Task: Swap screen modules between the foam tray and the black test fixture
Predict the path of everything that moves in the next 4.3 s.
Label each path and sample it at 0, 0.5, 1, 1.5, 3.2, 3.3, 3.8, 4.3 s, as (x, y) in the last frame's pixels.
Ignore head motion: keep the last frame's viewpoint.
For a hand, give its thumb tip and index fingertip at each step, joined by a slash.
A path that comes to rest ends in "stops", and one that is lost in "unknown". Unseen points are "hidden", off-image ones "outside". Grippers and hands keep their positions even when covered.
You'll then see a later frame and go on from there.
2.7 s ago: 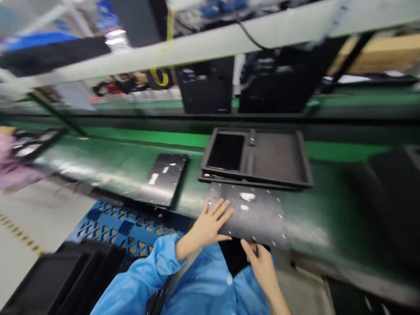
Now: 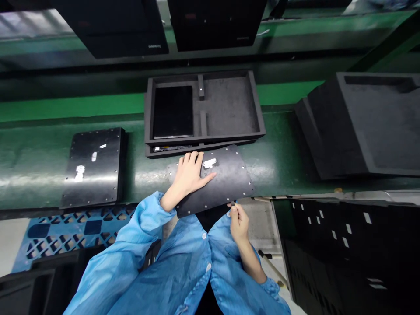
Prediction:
black fixture lid with white labels: (211, 179) (211, 179) (212, 177) (215, 146) (207, 141) (205, 144) (213, 150) (214, 179)
screen module with silver back: hidden hidden hidden (209, 181) hidden (175, 92) (164, 108) (164, 108)
small dark pry tool: (231, 205) (233, 204) hidden hidden hidden (223, 99) (260, 122) (297, 146)
left hand: (215, 173)/(205, 153) (214, 173)/(204, 152) (218, 202)/(228, 185) (209, 147)/(217, 147) (213, 143)/(217, 145) (213, 144)/(217, 145) (213, 154)/(218, 152) (227, 200)/(232, 189)
right hand: (234, 207)/(227, 206) (236, 206)/(230, 205) (238, 205)/(236, 210) (231, 203)/(232, 195) unknown

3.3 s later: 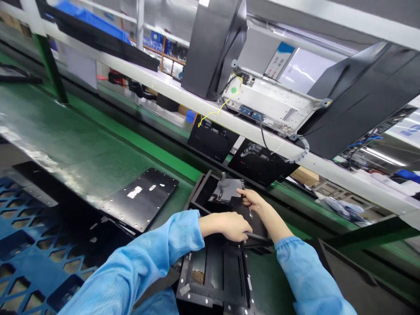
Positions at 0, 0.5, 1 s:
black fixture lid with white labels: (238, 233) (243, 240) (221, 266)
screen module with silver back: (228, 192) (214, 193) (214, 193)
small dark pry tool: (250, 211) (268, 239) (291, 274)
left hand: (246, 237)/(245, 239) (246, 244)/(245, 244) (231, 301)/(236, 290)
right hand: (234, 187)/(242, 192) (234, 195)/(235, 196) (279, 271)/(280, 272)

